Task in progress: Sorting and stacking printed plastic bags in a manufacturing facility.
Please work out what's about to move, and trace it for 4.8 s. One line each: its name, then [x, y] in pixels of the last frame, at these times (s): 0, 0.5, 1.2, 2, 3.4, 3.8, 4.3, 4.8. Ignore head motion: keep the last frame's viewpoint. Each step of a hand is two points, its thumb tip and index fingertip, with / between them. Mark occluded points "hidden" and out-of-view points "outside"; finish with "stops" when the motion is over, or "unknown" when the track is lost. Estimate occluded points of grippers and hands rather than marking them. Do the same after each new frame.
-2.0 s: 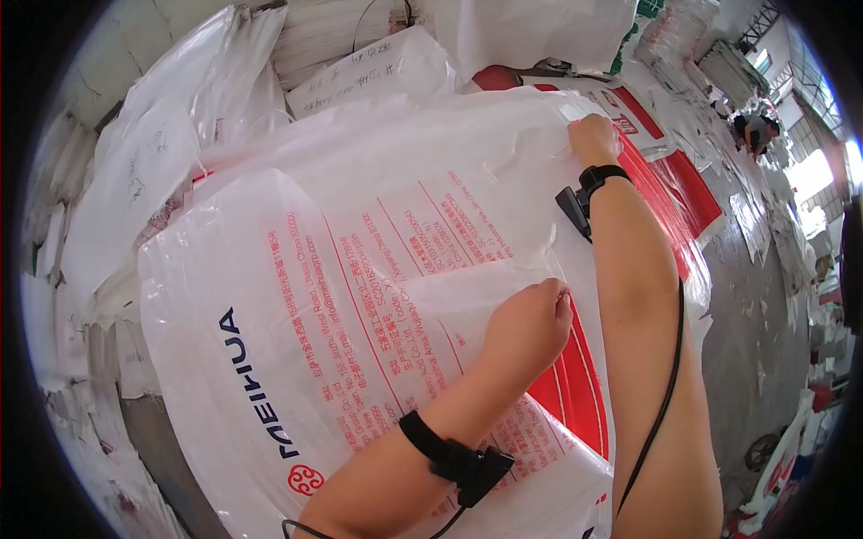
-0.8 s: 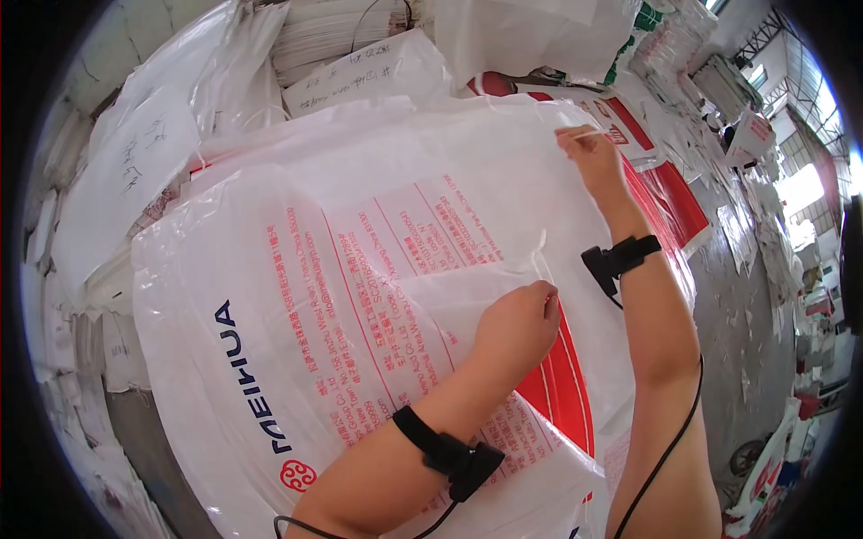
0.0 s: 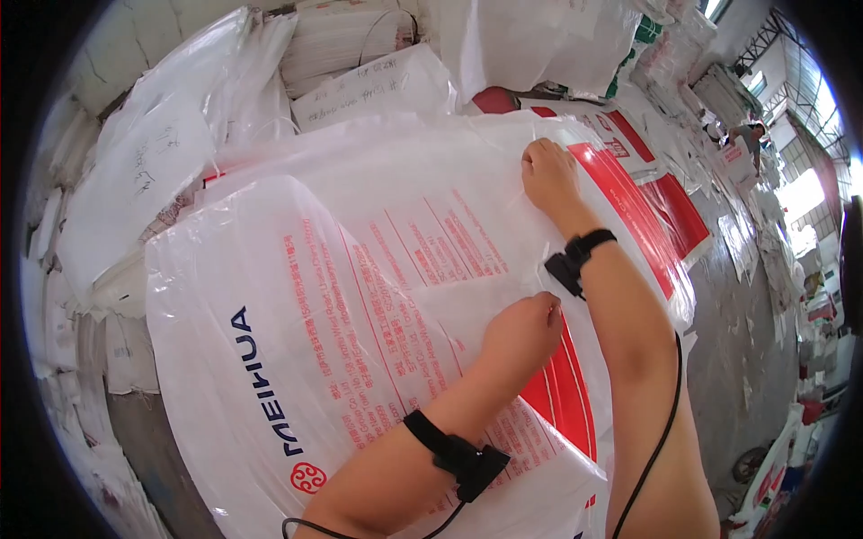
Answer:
white plastic tying strip: [543, 256] [537, 149] [550, 222] [555, 253] [623, 323] [627, 494] outside outside
left hand: [554, 311]/[549, 305] [556, 313]/[549, 311] [542, 294]/[550, 254] [566, 311]/[560, 306] [548, 297]/[532, 267] [543, 278]/[533, 253] [644, 465]/[651, 440] outside
right hand: [526, 159]/[531, 153] [505, 178]/[506, 177] [553, 277]/[550, 275] [544, 184]/[540, 182] [647, 418]/[639, 413] [651, 502]/[641, 499] outside unknown

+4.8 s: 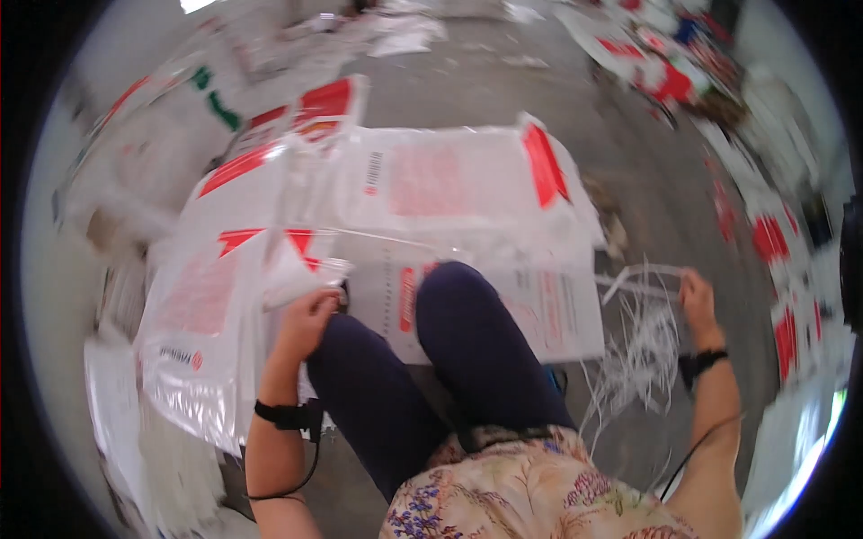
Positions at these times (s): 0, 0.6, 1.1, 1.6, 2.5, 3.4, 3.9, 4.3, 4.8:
white plastic tying strip: [600, 279] [703, 364] [506, 286] [518, 298] [457, 347] [427, 296] [602, 318] [535, 263] [457, 254]
white plastic tying strip: hidden hidden hidden [642, 365] [625, 387] [690, 342] [628, 370] [673, 261] [578, 262]
left hand: [333, 303]/[335, 296] [453, 264]/[458, 255] [466, 277]/[489, 278] [517, 291]/[516, 291] [356, 205]/[367, 207] [222, 180]/[232, 184] [621, 274]/[642, 288] [437, 145]/[461, 135] [430, 149]/[441, 156]
right hand: [683, 277]/[678, 275] [801, 308]/[797, 294] [503, 334]/[497, 310] [523, 343]/[526, 326] [583, 383]/[579, 379] [703, 336]/[690, 340] [659, 331]/[649, 323] [700, 300]/[692, 308] [708, 347]/[702, 357]

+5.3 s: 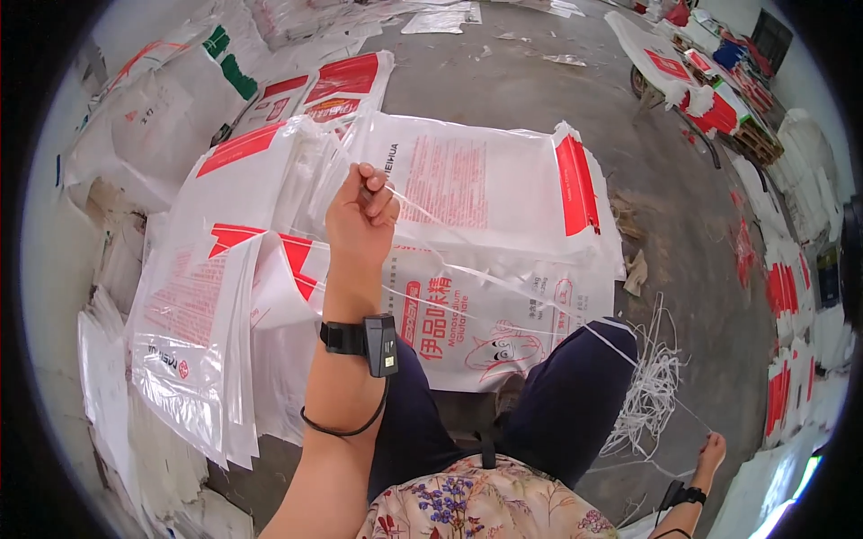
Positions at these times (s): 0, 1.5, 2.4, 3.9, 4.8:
white plastic tying strip: [431, 307] [488, 303] [488, 247] [511, 251] [509, 254]
white plastic tying strip: [566, 311] [612, 371] [490, 233] [515, 255] [516, 250]
left hand: [354, 167]/[367, 173] [476, 226]/[486, 252] [481, 222]/[501, 224] [514, 253]/[520, 279] [508, 244]/[517, 251]
right hand: [715, 432]/[709, 437] [569, 317]/[575, 277] [488, 268]/[478, 279] [527, 252]/[525, 250] [543, 230]/[532, 216]

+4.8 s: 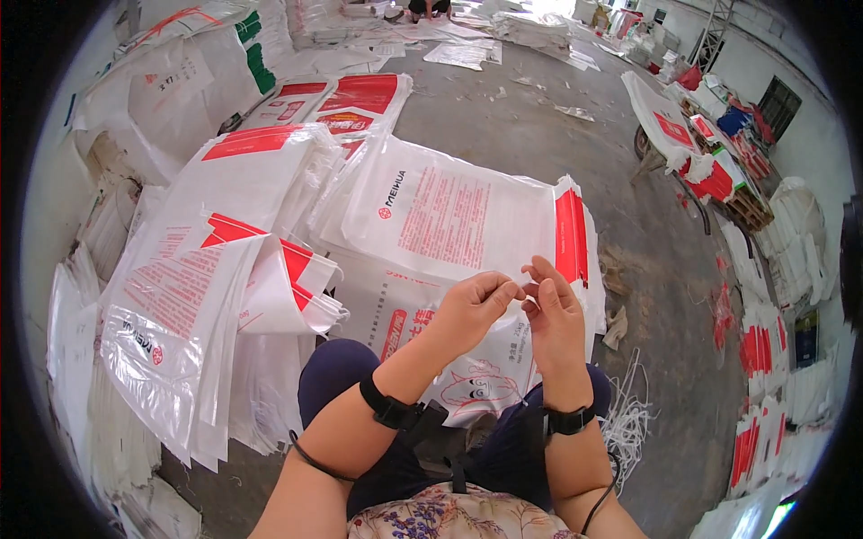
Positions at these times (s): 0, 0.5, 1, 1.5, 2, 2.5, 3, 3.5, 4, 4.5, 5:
white plastic tying strip: [512, 299] [516, 297] [498, 300] [502, 284] [470, 344] [498, 288] [493, 284] [492, 286] [498, 286] [493, 289] [498, 299]
white plastic tying strip: [525, 296] [529, 291] [510, 290] [511, 280] [501, 292] [509, 284] [501, 280] [500, 284] [506, 284] [502, 287] [506, 298]
left hand: [514, 289]/[520, 297] [511, 284]/[516, 305] [498, 279]/[507, 282] [499, 279]/[507, 288] [475, 268]/[491, 269] [497, 282]/[506, 286] [501, 283]/[503, 295] [494, 278]/[495, 288] [493, 282]/[493, 288] [489, 278]/[489, 289] [499, 293]/[494, 301]
right hand: [549, 280]/[539, 266] [540, 278]/[534, 280] [504, 299]/[508, 294] [514, 278]/[513, 281] [502, 299]/[510, 298] [507, 292]/[512, 289] [509, 279]/[506, 279] [507, 289]/[500, 283] [507, 290]/[505, 288] [509, 293]/[510, 291] [514, 304]/[518, 301]

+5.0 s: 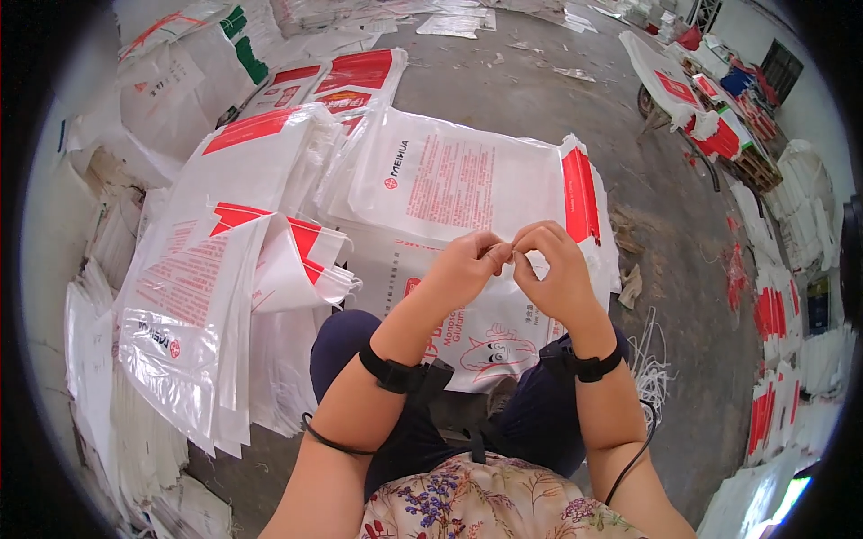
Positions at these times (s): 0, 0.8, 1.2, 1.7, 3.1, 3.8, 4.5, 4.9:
white plastic tying strip: [508, 255] [509, 247] [507, 243] [515, 241] [507, 236] [509, 237] [505, 247] [410, 245]
white plastic tying strip: [516, 253] [518, 244] [515, 241] [524, 239] [519, 236] [526, 239] [515, 247] [511, 256]
left hand: [508, 249]/[504, 258] [505, 241]/[507, 249] [504, 237]/[504, 242] [507, 237]/[508, 243] [499, 225]/[498, 240] [500, 230]/[498, 243] [505, 238]/[499, 250] [498, 236]/[489, 253]
right hand: [524, 258]/[528, 254] [524, 247]/[526, 240] [517, 250]/[522, 246] [533, 234]/[527, 249] [526, 247]/[530, 242] [533, 248]/[538, 245] [516, 252]/[516, 240] [525, 263]/[528, 257]

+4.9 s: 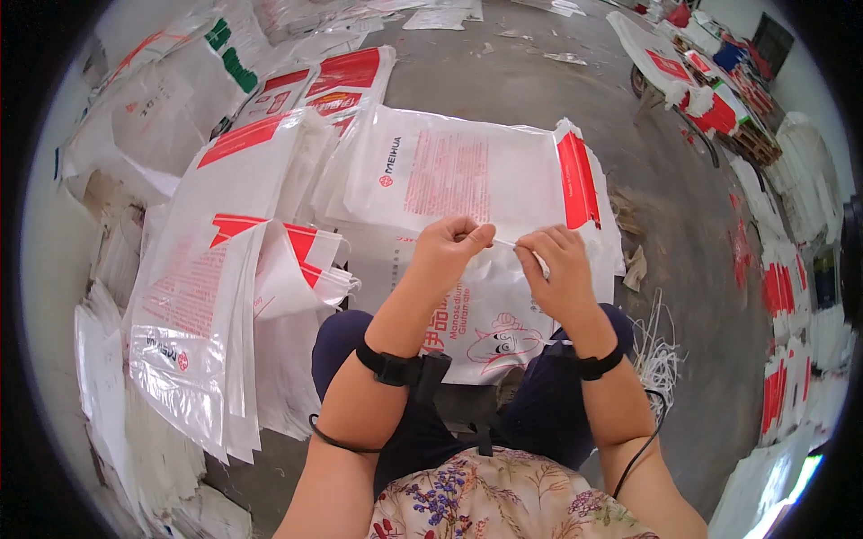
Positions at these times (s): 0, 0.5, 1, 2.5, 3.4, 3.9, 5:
white plastic tying strip: [405, 240] [399, 240] [454, 311] hidden hidden hidden hidden
white plastic tying strip: [507, 244] [544, 268] [605, 291] [610, 369] [597, 430] [619, 503] [615, 469]
left hand: [492, 225]/[484, 243] [476, 223]/[469, 246] [488, 251]/[469, 268] [577, 330]/[561, 320] [624, 417]/[622, 412] [513, 240]/[503, 252] [280, 243]/[284, 248]
right hand: [521, 251]/[524, 244] [635, 281]/[608, 292] [690, 317]/[674, 326] [670, 446]/[669, 437] [570, 450]/[571, 433] outside [568, 498]/[568, 500]

